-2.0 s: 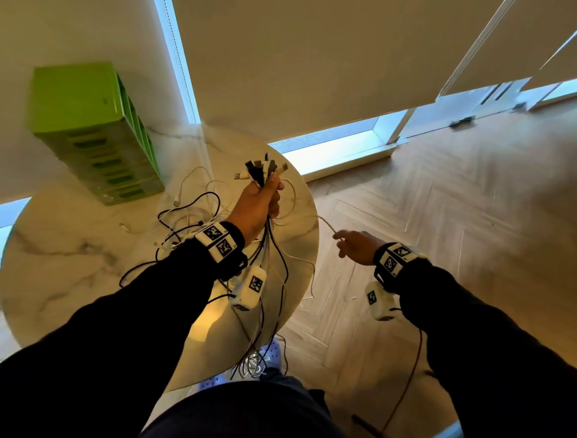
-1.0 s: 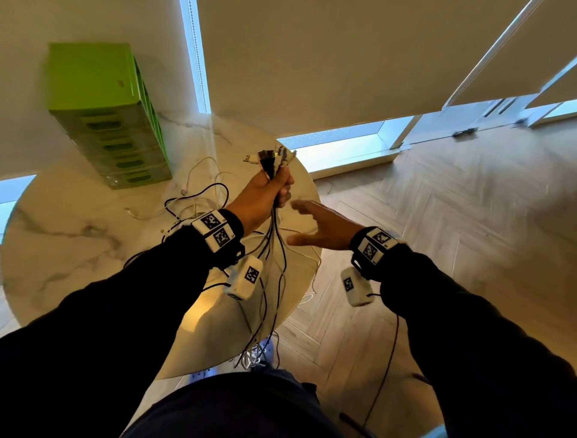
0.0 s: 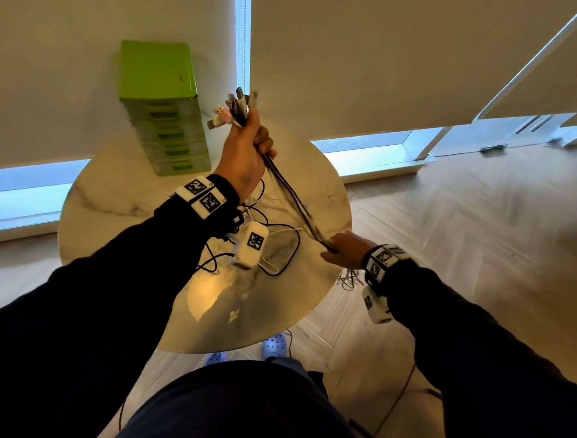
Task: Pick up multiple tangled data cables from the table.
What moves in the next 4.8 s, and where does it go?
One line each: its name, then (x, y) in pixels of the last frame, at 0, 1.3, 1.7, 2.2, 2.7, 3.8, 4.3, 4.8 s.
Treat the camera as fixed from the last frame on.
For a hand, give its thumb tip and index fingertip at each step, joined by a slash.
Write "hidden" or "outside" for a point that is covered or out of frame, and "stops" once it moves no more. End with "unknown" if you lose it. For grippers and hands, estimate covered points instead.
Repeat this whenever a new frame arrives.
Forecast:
bundle of black and white data cables: (278, 178) (216, 215) (216, 220) (216, 220) (206, 223) (218, 212) (196, 186) (223, 218)
white data cable: hidden (246, 144) (246, 144) (237, 149) (214, 155) (214, 179) (254, 196) (225, 169)
left hand: (252, 112)/(257, 128) (195, 160)/(194, 166) (196, 171)/(191, 180) (199, 172)/(195, 179) (178, 180)/(185, 180) (197, 157)/(209, 171) (152, 120)/(170, 130) (212, 154)/(228, 178)
right hand: (323, 254)/(334, 258) (285, 211)/(281, 208) (257, 208)/(255, 211) (227, 177)/(215, 172) (208, 157)/(210, 157) (217, 186)/(220, 187) (275, 214)/(281, 222) (227, 175)/(229, 185)

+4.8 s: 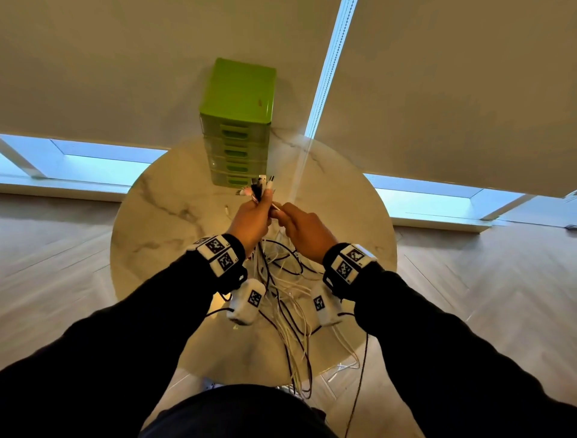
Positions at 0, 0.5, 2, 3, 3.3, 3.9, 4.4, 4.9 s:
bundle of black and white data cables: (262, 253) (244, 228) (259, 256) (336, 262) (352, 271) (368, 297) (361, 283) (357, 286)
white data cable: (279, 210) (295, 239) (274, 214) (360, 264) (409, 291) (409, 289) (431, 313) (405, 275)
left hand: (269, 187)/(279, 213) (225, 166)/(230, 183) (274, 189)/(281, 214) (379, 204)/(376, 210) (391, 210)/(391, 220) (418, 244)/(420, 258) (395, 226)/(395, 245) (398, 228)/(404, 242)
right hand: (279, 212)/(278, 220) (315, 247)/(322, 261) (271, 218)/(271, 232) (358, 268)/(361, 264) (404, 303)/(406, 316) (399, 282)/(391, 296) (424, 330)/(431, 323) (408, 268)/(405, 276)

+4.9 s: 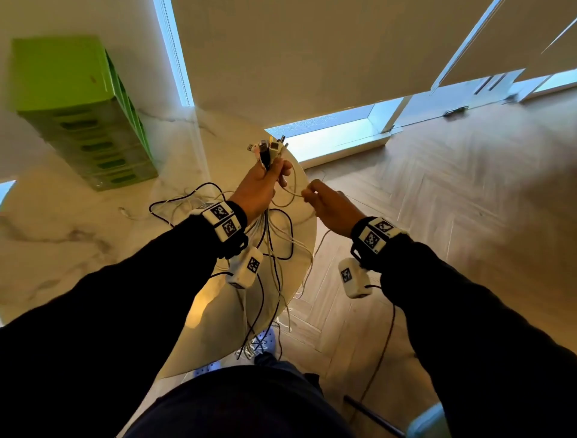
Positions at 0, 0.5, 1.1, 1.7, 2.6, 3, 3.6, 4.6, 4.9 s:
bundle of black and white data cables: (267, 224) (263, 215) (264, 203) (248, 194) (154, 255) (154, 268) (161, 260) (161, 246) (158, 244)
white data cable: hidden hidden hidden hidden (193, 231) (195, 234) (179, 175) (151, 210) (155, 221)
left hand: (278, 156)/(291, 167) (264, 153)/(272, 170) (259, 157)/(260, 173) (217, 116)/(220, 122) (115, 189)/(116, 205) (107, 209)/(114, 226) (126, 210)/(126, 223) (139, 185)/(140, 196) (121, 187)/(126, 200)
right hand: (304, 190)/(307, 198) (320, 243)/(325, 209) (267, 239)/(289, 237) (287, 254)/(280, 242) (203, 245)/(201, 243) (197, 235)/(203, 232) (177, 168)/(179, 173) (158, 211)/(158, 213) (163, 220)/(184, 228)

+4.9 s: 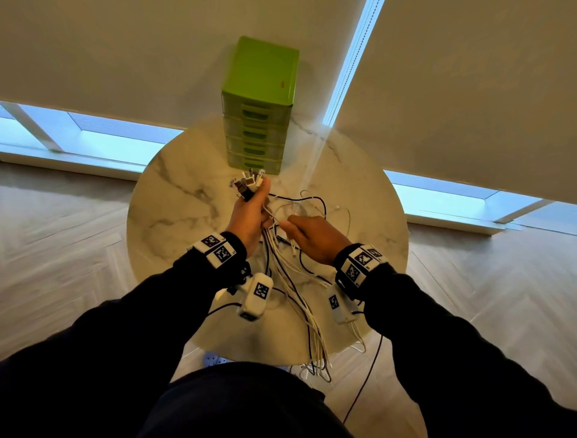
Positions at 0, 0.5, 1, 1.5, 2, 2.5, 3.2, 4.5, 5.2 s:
bundle of black and white data cables: (270, 242) (258, 213) (278, 228) (256, 211) (272, 225) (241, 204) (268, 235) (251, 222) (357, 264)
white data cable: (277, 221) (307, 223) (286, 199) (303, 210) (284, 186) (307, 209) (293, 200) (300, 199) (389, 240)
left hand: (267, 181)/(266, 194) (249, 144)/(253, 163) (281, 167)/(288, 182) (255, 144)/(255, 162) (279, 164)/(284, 180) (227, 134)/(236, 151) (293, 193)/(284, 203) (255, 157)/(257, 166) (408, 213)/(406, 223)
right hand: (283, 223)/(292, 237) (320, 221)/(323, 236) (287, 208)/(289, 223) (317, 218)/(322, 232) (283, 191)/(280, 200) (334, 226)/(339, 239) (295, 200)/(296, 208) (320, 208)/(315, 209) (385, 244)/(387, 233)

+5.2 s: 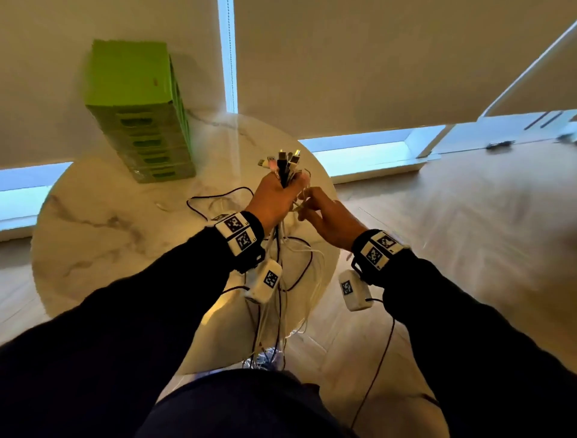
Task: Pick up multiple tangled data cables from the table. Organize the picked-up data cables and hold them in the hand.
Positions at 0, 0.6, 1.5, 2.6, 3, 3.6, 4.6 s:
bundle of black and white data cables: (278, 237) (289, 248) (282, 239) (278, 226) (282, 226) (307, 225) (319, 222)
white data cable: (301, 204) (319, 211) (330, 220) (334, 242) hidden hidden hidden
left hand: (307, 174)/(307, 183) (313, 187)/(318, 200) (296, 175)/(301, 191) (277, 165)/(282, 179) (301, 173)/(297, 195) (307, 175)/(300, 194) (348, 194)/(340, 200)
right hand: (301, 209)/(302, 199) (305, 265)/(317, 212) (335, 232)/(333, 243) (342, 259)/(342, 269) (284, 241)/(288, 212) (330, 265)/(346, 273) (299, 233)/(293, 224)

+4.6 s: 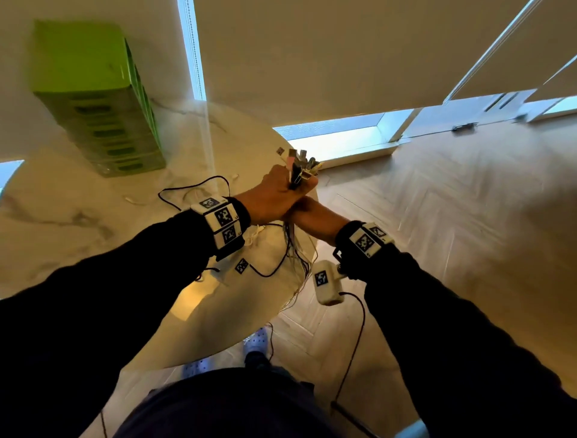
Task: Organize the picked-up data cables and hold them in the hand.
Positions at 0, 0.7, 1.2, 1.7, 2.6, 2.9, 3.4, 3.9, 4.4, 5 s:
bundle of black and white data cables: (294, 203) (362, 185) (411, 187) (286, 208) (148, 234) (156, 238) (173, 244) (185, 254) (189, 262) (205, 238)
white data cable: hidden hidden hidden hidden (228, 220) (228, 220) (234, 229) (238, 224) (226, 204) (211, 196)
left hand: (320, 172)/(313, 180) (337, 217)/(338, 216) (359, 269)/(356, 239) (284, 173)/(304, 192) (119, 176)/(119, 192) (137, 181)/(134, 197) (161, 188)/(157, 205) (179, 195)/(174, 214) (182, 204)/(190, 217) (208, 179)/(211, 187)
right hand: (275, 215)/(269, 207) (354, 185)/(366, 199) (409, 146)/(423, 150) (275, 232)/(281, 219) (241, 214)/(235, 210) (243, 204)/(237, 209) (242, 232)/(241, 233) (252, 228)/(248, 226) (238, 192)/(243, 199) (216, 191)/(221, 202)

